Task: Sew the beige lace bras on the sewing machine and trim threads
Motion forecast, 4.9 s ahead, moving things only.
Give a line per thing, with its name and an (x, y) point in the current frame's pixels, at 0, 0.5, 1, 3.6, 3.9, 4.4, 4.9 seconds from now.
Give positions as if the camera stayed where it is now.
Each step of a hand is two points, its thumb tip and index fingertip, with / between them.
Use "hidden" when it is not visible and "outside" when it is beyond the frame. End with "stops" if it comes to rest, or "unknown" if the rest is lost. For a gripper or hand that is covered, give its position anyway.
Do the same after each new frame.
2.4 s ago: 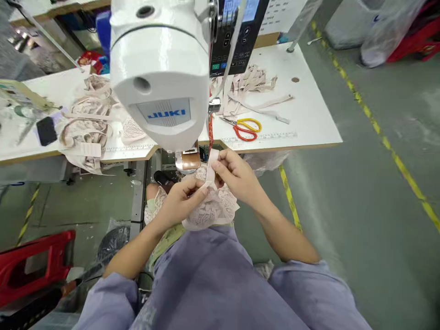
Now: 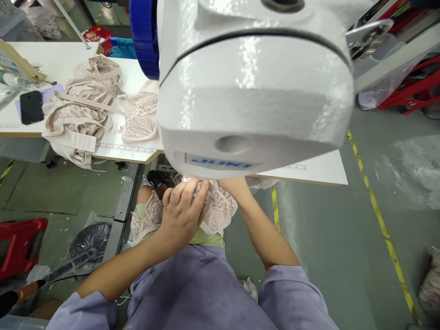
beige lace bra: (215, 205) (215, 206) (204, 202) (197, 235) (191, 224) (200, 242) (203, 246)
left hand: (204, 202)/(208, 183) (201, 204)/(204, 184) (182, 180)/(184, 179) (166, 240)/(161, 243) (147, 202)/(150, 195) (195, 238)/(198, 227) (197, 239)/(195, 241)

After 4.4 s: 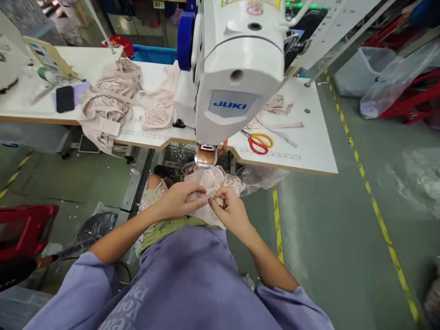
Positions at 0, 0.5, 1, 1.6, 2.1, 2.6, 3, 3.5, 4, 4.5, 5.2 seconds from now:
beige lace bra: (208, 204) (210, 205) (209, 204) (204, 209) (202, 214) (199, 215) (199, 209) (205, 201) (209, 196) (212, 197) (213, 181)
left hand: (204, 198)/(206, 192) (206, 197)/(203, 201) (205, 195)/(204, 201) (200, 202)/(202, 205) (196, 202)/(194, 206) (189, 203)/(186, 208) (198, 192)/(200, 193) (201, 186)/(203, 187) (206, 186)/(208, 188) (207, 185)/(204, 190) (190, 163)/(205, 161)
right hand: (211, 199)/(215, 197) (209, 199)/(208, 201) (209, 198)/(208, 199) (203, 215)/(200, 217) (199, 214)/(198, 218) (194, 214)/(194, 217) (201, 200)/(197, 201) (207, 191)/(203, 190) (213, 186)/(211, 191) (211, 189)/(209, 191) (216, 156)/(224, 164)

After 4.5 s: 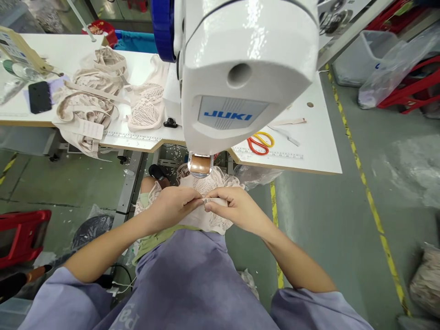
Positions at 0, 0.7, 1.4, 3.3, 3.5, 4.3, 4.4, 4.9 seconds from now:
beige lace bra: (208, 214) (208, 194) (204, 192) (213, 184) (209, 186) (169, 223) (169, 214) (183, 211)
left hand: (201, 200)/(198, 204) (182, 173)/(199, 171) (183, 174)/(198, 169) (189, 175)/(199, 164) (189, 173)/(193, 165) (157, 197)/(153, 207) (157, 190)/(156, 196) (174, 193)/(174, 202)
right hand: (206, 205)/(203, 206) (211, 166)/(220, 176) (211, 175)/(215, 159) unknown

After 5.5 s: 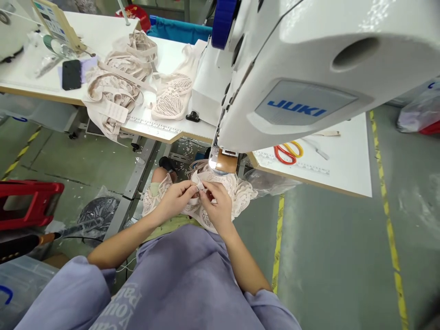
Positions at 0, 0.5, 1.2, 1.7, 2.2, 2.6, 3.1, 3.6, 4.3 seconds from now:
beige lace bra: (203, 205) (215, 203) (207, 206) (203, 207) (202, 206) (202, 207) (208, 205) (219, 207) (236, 184)
red and yellow scissors: (286, 151) (286, 151) (233, 218) (219, 209) (216, 209) (217, 207) (275, 166) (288, 158) (288, 158)
left hand: (198, 187)/(197, 196) (199, 184)/(192, 195) (200, 180)/(203, 193) (200, 185)/(200, 194) (204, 183)/(203, 192) (202, 181)/(199, 191) (190, 177)/(195, 177) (220, 192)/(207, 196) (222, 173)/(226, 166)
right hand: (203, 191)/(202, 183) (254, 170)/(248, 160) (236, 225)/(239, 212) (222, 214)/(222, 205) (217, 217)/(219, 202) (219, 213)/(219, 202) (272, 171)/(278, 165) (218, 215)/(215, 191) (239, 150)/(241, 151)

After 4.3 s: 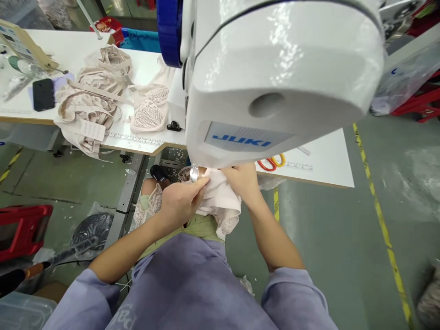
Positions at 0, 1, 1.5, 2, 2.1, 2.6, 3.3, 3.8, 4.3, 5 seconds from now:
beige lace bra: (219, 197) (218, 194) (216, 194) (211, 197) (211, 197) (217, 196) (207, 216) (207, 226) (179, 252) (189, 207)
left hand: (202, 187)/(207, 179) (202, 182)/(206, 174) (199, 181)/(202, 174) (194, 181)/(200, 176) (196, 182)/(202, 176) (206, 184)/(211, 182) (200, 215)/(199, 194) (195, 215)/(192, 219) (151, 257)/(151, 262) (144, 189)/(139, 197)
right hand: (218, 161)/(221, 161) (216, 156)/(221, 162) (213, 156)/(215, 160) (214, 158)/(211, 153) (215, 158)/(213, 152) (220, 160)/(218, 161) (212, 213)/(212, 211) (200, 244)/(194, 249) (238, 235)/(224, 228) (234, 225)/(227, 227)

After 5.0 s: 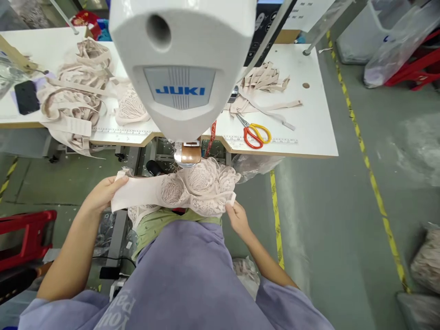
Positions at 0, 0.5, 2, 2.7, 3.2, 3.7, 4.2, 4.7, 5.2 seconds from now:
beige lace bra: (180, 192) (197, 211) (183, 205) (185, 201) (190, 204) (190, 191) (188, 187) (188, 184) (188, 182)
beige bra strap: hidden hidden (223, 140) (221, 164) (203, 173) (203, 156) (193, 158) stops
left hand: (133, 178)/(132, 187) (205, 198)/(194, 205) (185, 181)/(178, 192) (185, 183)/(187, 188) (189, 193)/(184, 203) (186, 181)/(193, 172) (184, 167)/(191, 163) (186, 163)/(194, 159) (187, 158)/(194, 156)
right hand: (225, 203)/(219, 207) (231, 148)/(230, 158) (218, 143)/(222, 142) (210, 186)/(208, 188) (196, 183)/(192, 185) (204, 153)/(198, 155) (195, 136)/(197, 134) (196, 136)/(201, 137) unknown

